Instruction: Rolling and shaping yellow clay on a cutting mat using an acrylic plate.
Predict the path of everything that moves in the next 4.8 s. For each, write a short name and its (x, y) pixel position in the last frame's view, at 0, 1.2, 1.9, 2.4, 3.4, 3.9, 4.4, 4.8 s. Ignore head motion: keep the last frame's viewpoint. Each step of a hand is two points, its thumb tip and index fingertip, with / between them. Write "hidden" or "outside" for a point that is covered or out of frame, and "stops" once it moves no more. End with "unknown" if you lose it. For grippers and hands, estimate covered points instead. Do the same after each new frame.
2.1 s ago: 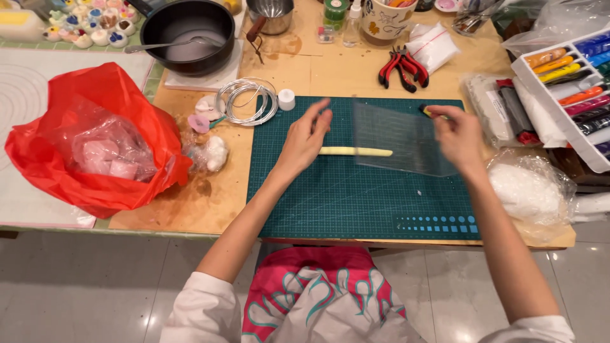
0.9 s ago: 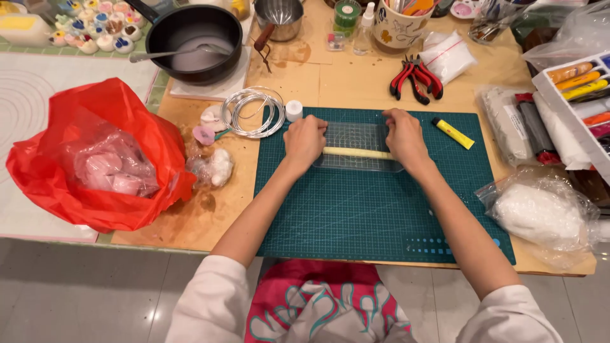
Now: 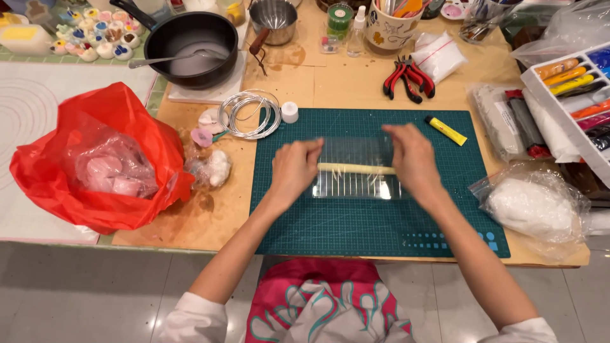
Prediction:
clear gridded acrylic plate: (356, 169) (358, 159) (356, 156) stops
left hand: (316, 150)/(321, 142) (319, 138)/(326, 132) (319, 136)/(326, 131) stops

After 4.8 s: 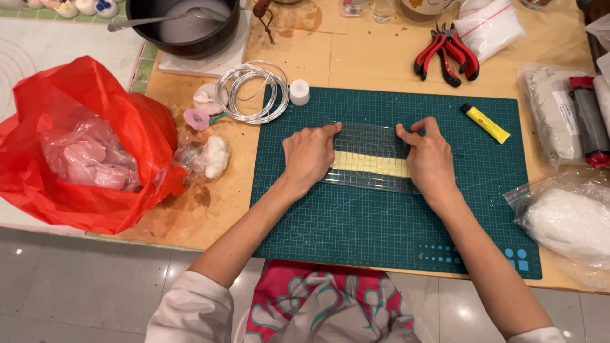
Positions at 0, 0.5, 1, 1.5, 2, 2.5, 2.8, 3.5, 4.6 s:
clear gridded acrylic plate: (370, 157) (369, 158) (370, 159) (369, 157) (369, 160) (371, 163) (387, 147) (394, 165) (388, 162)
left hand: (331, 133)/(338, 125) (327, 138)/(337, 125) (328, 141)/(338, 128) (327, 142)/(337, 127) (328, 141)/(338, 128) (327, 138)/(325, 113) (343, 111)/(345, 77) (344, 148)/(354, 129) (343, 147)/(353, 126)
right hand: (413, 141)/(396, 130) (413, 141)/(397, 125) (406, 137)/(397, 132) (413, 142)/(397, 130) (408, 140)/(395, 134) (418, 149)/(428, 125) (445, 130)/(449, 109) (442, 145)/(445, 129) (440, 152)/(448, 125)

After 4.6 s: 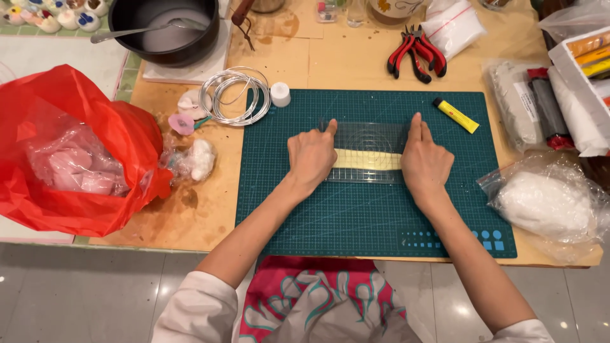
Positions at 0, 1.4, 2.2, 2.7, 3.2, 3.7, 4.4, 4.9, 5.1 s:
clear gridded acrylic plate: (369, 152) (359, 142) (361, 150) (374, 127) (386, 93) stops
pale yellow clay: (360, 159) (360, 159) (360, 159) (360, 159) (360, 159) (353, 162) (344, 165) stops
left hand: (325, 139)/(333, 118) (309, 126)/(315, 112) (316, 136)/(323, 123) (336, 95)/(340, 76) (302, 171)/(313, 146) (315, 157)/(316, 131) (322, 161)/(317, 136) (320, 159)/(323, 145) (315, 157)/(319, 139)
right hand: (416, 140)/(421, 114) (400, 125)/(403, 108) (402, 131)/(403, 120) (419, 116)/(422, 100) (440, 85)/(443, 71) (429, 98)/(444, 82) (346, 163)/(336, 143) (338, 171)/(344, 156) (338, 166)/(345, 159)

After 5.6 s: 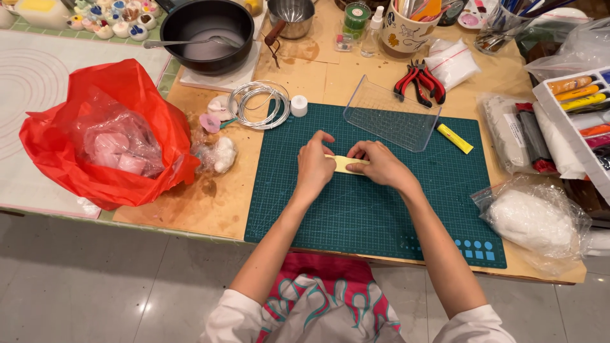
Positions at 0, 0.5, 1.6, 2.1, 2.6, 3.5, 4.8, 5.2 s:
pale yellow clay: (349, 165) (365, 166) (365, 166) (354, 165) (393, 170) (350, 165) (373, 175) (363, 178)
left hand: (327, 157)/(329, 140) (352, 160)/(369, 147) (396, 172)/(403, 164) (401, 173)/(399, 167) (389, 164)/(395, 155) (402, 184)/(399, 163) (373, 177)/(364, 169) (343, 191)/(341, 163)
right hand: (347, 167)/(351, 161) (423, 174)/(417, 163) (424, 177)/(416, 164) (409, 179)/(410, 167) (406, 167)/(410, 170) (406, 179)/(402, 163) (383, 174)/(386, 168) (343, 273)/(331, 232)

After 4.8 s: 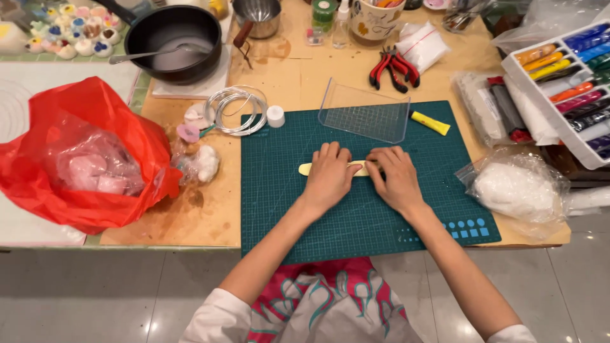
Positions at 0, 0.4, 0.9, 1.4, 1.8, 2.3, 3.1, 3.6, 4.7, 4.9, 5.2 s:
pale yellow clay: (356, 169) (348, 172) (350, 153) (339, 156) (331, 150) (331, 147) (334, 147) (342, 142) (378, 159) stops
green cutting mat: (359, 178) (358, 181) (358, 167) stops
left hand: (358, 171)/(348, 163) (330, 188)/(325, 160) (329, 163)/(325, 150) (325, 160)/(319, 152) (330, 157)/(319, 145) (338, 156)/(324, 138) (327, 150)/(321, 143) (336, 138)/(331, 134) (362, 166)/(365, 152) (363, 167)/(368, 147) (367, 165)/(368, 152)
right hand: (367, 166)/(370, 160) (339, 269)/(322, 230) (328, 242)/(319, 204) (341, 168)/(346, 150) (342, 152)/(345, 146) (339, 150)/(342, 144) (335, 159)/(336, 139) (333, 158)/(340, 130) (372, 170)/(381, 146) (371, 168)/(378, 144) (377, 161)/(377, 150)

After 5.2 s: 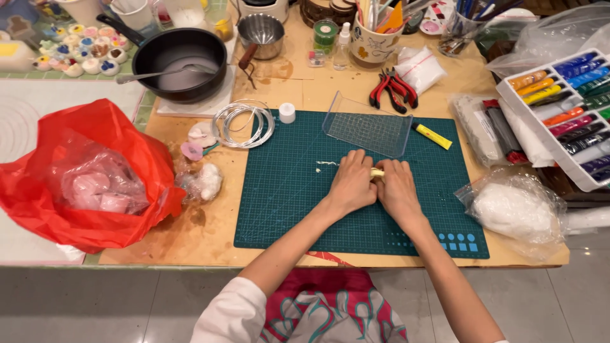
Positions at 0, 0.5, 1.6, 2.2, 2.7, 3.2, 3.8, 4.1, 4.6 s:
pale yellow clay: (377, 173) (373, 173) (384, 171) (360, 175) (372, 176) (375, 175) (379, 174) (373, 170) (363, 164)
left hand: (369, 183)/(370, 170) (365, 181)/(370, 163) (367, 184)/(385, 155) (353, 185)/(368, 154) (378, 194)/(375, 164) (377, 190)/(383, 174) (365, 175)/(376, 161) (378, 172)/(378, 166) (363, 171)/(365, 156)
right hand: (379, 179)/(378, 168) (377, 179)/(377, 164) (377, 182)/(381, 160) (368, 186)/(371, 177) (409, 183)/(411, 151) (405, 184)/(398, 169) (401, 185)/(395, 175) stops

